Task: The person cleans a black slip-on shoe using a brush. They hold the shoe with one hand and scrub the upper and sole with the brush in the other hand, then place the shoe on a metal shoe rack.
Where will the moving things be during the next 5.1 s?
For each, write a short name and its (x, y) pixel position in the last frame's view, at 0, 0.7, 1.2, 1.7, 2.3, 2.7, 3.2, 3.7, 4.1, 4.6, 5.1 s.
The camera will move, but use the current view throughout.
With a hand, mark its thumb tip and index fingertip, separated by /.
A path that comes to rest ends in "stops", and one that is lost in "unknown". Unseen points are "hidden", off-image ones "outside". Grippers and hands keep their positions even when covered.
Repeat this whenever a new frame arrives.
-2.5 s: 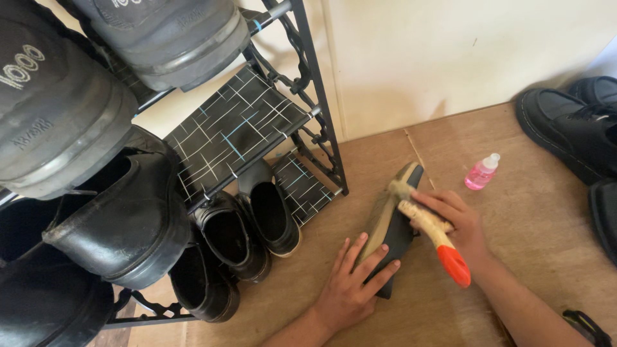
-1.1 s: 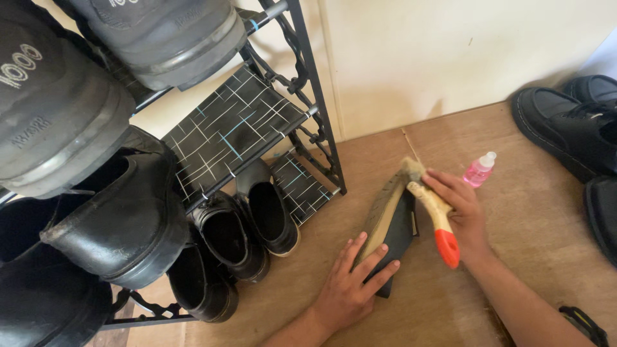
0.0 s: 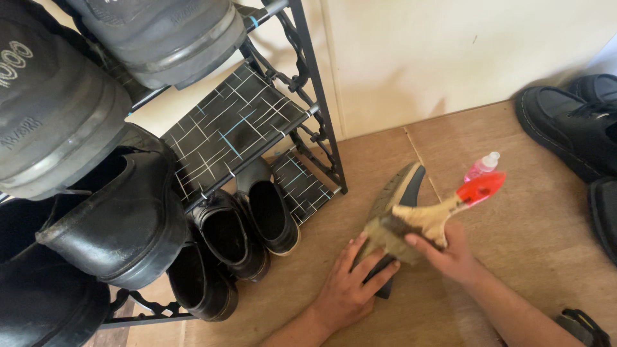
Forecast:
wooden paintbrush with red-tipped handle: (432, 216) (453, 188) (451, 185) (442, 206) (427, 225) (418, 237) (419, 218) (429, 198) (433, 196) (442, 189) (444, 188)
left hand: (370, 288)/(395, 266) (371, 284)/(397, 265) (373, 285)/(398, 266) (370, 285)/(397, 265) (374, 284)/(392, 261) (375, 281)/(385, 258) (378, 287)/(395, 257) (373, 287)/(397, 261) stops
right hand: (410, 238)/(408, 218) (426, 201)/(427, 187) (439, 187)/(444, 162) (428, 208)/(426, 183) (410, 245)/(410, 238) (410, 260)/(400, 241) (411, 242)/(403, 226) (418, 216)/(416, 202) (418, 213)/(415, 202) (424, 206)/(421, 189) (424, 203)/(422, 184)

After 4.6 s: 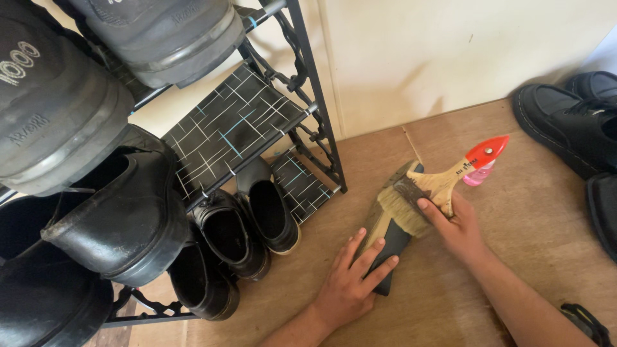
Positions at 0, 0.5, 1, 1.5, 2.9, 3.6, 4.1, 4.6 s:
wooden paintbrush with red-tipped handle: (440, 186) (441, 185) (441, 185) (441, 184) (431, 196) (425, 217) (431, 201) (433, 201)
right hand: (422, 203)/(420, 186) (422, 201)/(420, 181) (422, 201)/(420, 182) (422, 201)/(421, 182) (427, 199)/(426, 169) (414, 239)/(409, 222) (416, 221)/(413, 206) (427, 203)/(428, 175)

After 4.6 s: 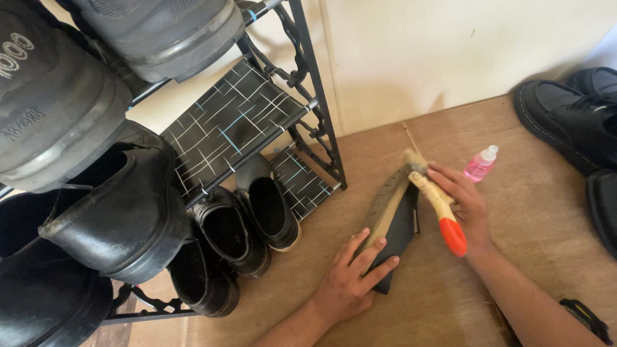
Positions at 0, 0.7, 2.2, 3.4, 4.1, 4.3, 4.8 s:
wooden paintbrush with red-tipped handle: (435, 198) (426, 223) (438, 207) (439, 193) stops
right hand: (428, 200)/(430, 171) (409, 234)/(405, 213) (420, 210)/(420, 186) stops

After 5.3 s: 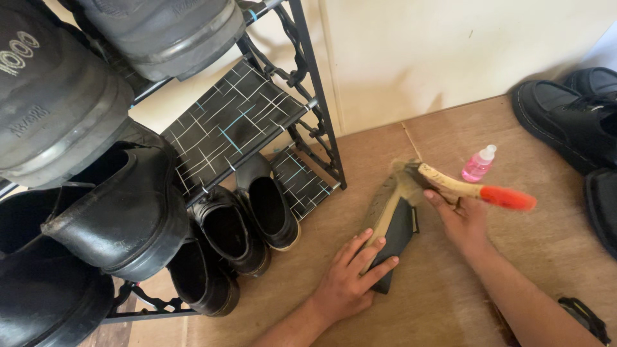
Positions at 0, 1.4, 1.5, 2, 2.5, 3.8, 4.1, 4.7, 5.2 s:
wooden paintbrush with red-tipped handle: (451, 185) (435, 189) (444, 184) (435, 193) (433, 201) (440, 208) (431, 208) (458, 179) (448, 194)
right hand: (427, 194)/(430, 175) (418, 207)/(415, 190) (423, 199)/(423, 185) (428, 193)/(431, 166) (414, 220)/(413, 206) (421, 205)/(423, 182) (417, 225)/(415, 210) (431, 190)/(432, 176) (434, 189)/(433, 164)

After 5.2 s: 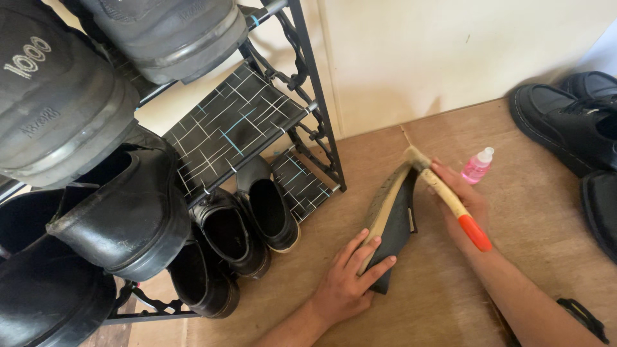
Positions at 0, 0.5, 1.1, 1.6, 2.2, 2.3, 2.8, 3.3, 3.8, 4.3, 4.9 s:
wooden paintbrush with red-tipped handle: (446, 196) (431, 208) (431, 210) (431, 210) (433, 206) (434, 205) (444, 189) (447, 189) (436, 202) (427, 212) (449, 186)
right hand: (432, 191)/(431, 165) (415, 225)/(410, 208) (417, 227)/(412, 211) (416, 226)/(412, 211) (418, 223)/(416, 210) (419, 223)/(417, 210) (422, 203)/(422, 189) (431, 191)/(434, 169) (420, 204)/(420, 181) (417, 231)/(412, 217) (427, 198)/(427, 184)

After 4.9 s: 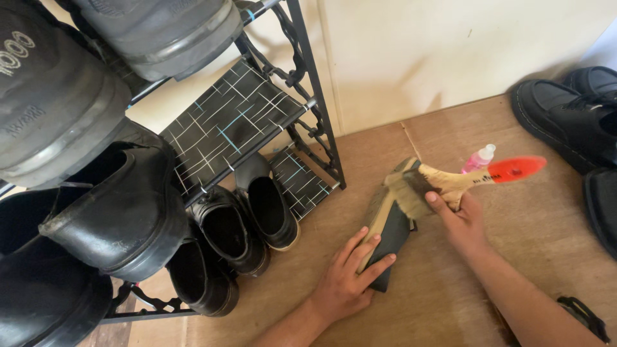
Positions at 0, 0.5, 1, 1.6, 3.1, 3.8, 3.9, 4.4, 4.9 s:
wooden paintbrush with red-tipped handle: (452, 184) (435, 206) (430, 210) (446, 185) (455, 185) (453, 190) stops
right hand: (430, 196)/(429, 182) (420, 204)/(419, 181) (418, 226)/(415, 213) (429, 200)/(427, 188) (433, 192)/(434, 175) (430, 202)/(426, 189) stops

